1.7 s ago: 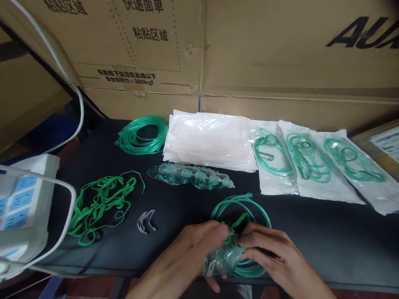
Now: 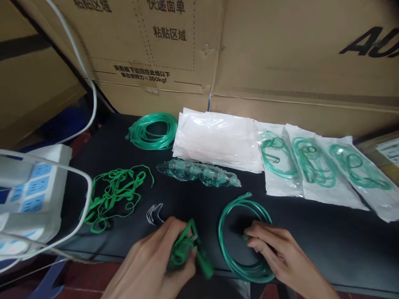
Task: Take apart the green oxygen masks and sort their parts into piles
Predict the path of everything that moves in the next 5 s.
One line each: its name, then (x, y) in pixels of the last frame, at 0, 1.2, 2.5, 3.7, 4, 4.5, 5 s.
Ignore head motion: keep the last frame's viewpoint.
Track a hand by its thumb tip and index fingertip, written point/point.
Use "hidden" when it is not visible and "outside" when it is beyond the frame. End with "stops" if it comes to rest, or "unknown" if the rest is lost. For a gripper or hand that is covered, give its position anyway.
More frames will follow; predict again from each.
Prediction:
clear green oxygen mask: (186, 252) (200, 221) stops
coiled green oxygen tube: (247, 238) (252, 241) (258, 259) (237, 193) (148, 119) (151, 130) (151, 128)
green elastic strap: (190, 241) (208, 199) stops
left hand: (189, 244)/(190, 238) (241, 235)/(252, 226) (266, 234)/(262, 222) (236, 153)/(221, 171) (125, 85)/(134, 110) (135, 118)/(129, 119) (189, 200)/(185, 202)
right hand: (249, 241)/(241, 241) (255, 204)/(243, 197) (278, 236)/(267, 221) (302, 230)/(318, 197) (275, 223)/(278, 200) (276, 222)/(277, 201) (259, 228)/(253, 215)

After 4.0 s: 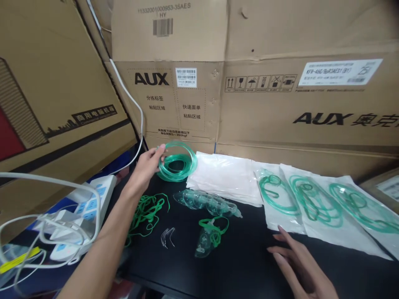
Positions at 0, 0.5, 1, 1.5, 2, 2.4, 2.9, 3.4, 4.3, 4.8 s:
clear green oxygen mask: (206, 242) (206, 242) (206, 242) (224, 244) (217, 237) (239, 229) (238, 241) (237, 245) (272, 248) (257, 249)
green elastic strap: (214, 228) (214, 228) (214, 228) (233, 239) (240, 267) (237, 265) (238, 263) (238, 272) (239, 266) (240, 288)
metal nose clip: hidden hidden hidden hidden (206, 238) (239, 226) (242, 243) (241, 250) (285, 256) hidden
left hand: (169, 143)/(168, 155) (165, 158)/(160, 158) (199, 218)/(195, 224) (219, 259)/(226, 241) (209, 246)/(223, 226) (221, 228)/(222, 212) (236, 256)/(246, 254) (229, 256)/(235, 257) (221, 242)/(225, 234) (244, 250)/(243, 256)
right hand: (278, 256)/(278, 231) (279, 256)/(277, 233) (260, 257)/(254, 243) (228, 253)/(222, 222) (263, 262)/(254, 242) (239, 238)/(239, 220) (236, 252)/(234, 234) (236, 256)/(228, 235) (268, 255)/(264, 238) (254, 256)/(250, 244)

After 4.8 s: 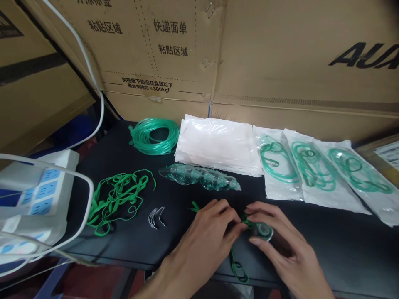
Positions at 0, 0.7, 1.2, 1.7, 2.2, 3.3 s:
clear green oxygen mask: (262, 230) (279, 243) (273, 248) (268, 253) (237, 231) (232, 227)
green elastic strap: (236, 257) (222, 221) (228, 199) (122, 198) stops
left hand: (242, 226)/(242, 231) (186, 227)/(229, 214) (220, 192)/(227, 196) (103, 196)/(109, 178) (232, 232)/(240, 241) (219, 227)/(219, 220)
right hand: (254, 233)/(251, 221) (264, 244)/(260, 233) unknown

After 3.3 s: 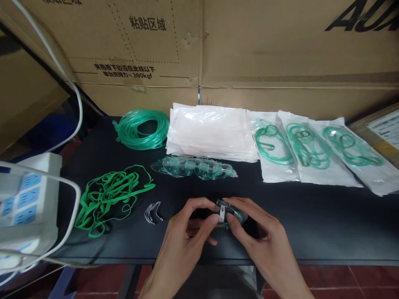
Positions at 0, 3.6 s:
clear green oxygen mask: (229, 214) (254, 174)
left hand: (217, 216)/(216, 208) (171, 191)/(172, 176)
right hand: (228, 214)/(219, 201) (250, 183)/(250, 167)

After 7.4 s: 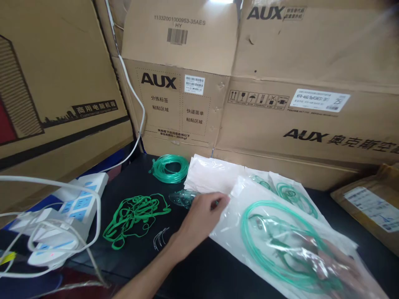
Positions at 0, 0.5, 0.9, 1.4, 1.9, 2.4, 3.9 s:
white and clear packaging pouch: (284, 241) (221, 177) stops
clear green oxygen mask with strap: hidden hidden hidden (241, 232) (239, 233) (232, 253) (195, 270)
left hand: (227, 197)/(229, 208) (196, 159)/(195, 153) (214, 183)/(215, 175) (226, 183)/(226, 174) (232, 295)/outside (217, 238)/(219, 249) (197, 267)/(196, 257)

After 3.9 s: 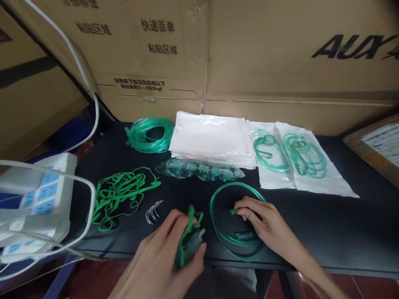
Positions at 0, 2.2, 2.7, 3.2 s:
clear green oxygen mask with strap: (192, 239) hidden (185, 202) (185, 202)
coiled green oxygen tube: (240, 221) (243, 234) (141, 124) (141, 134)
left hand: (192, 240)/(192, 229) (225, 188)/(226, 182) (117, 110)/(121, 120) (174, 193)/(172, 186)

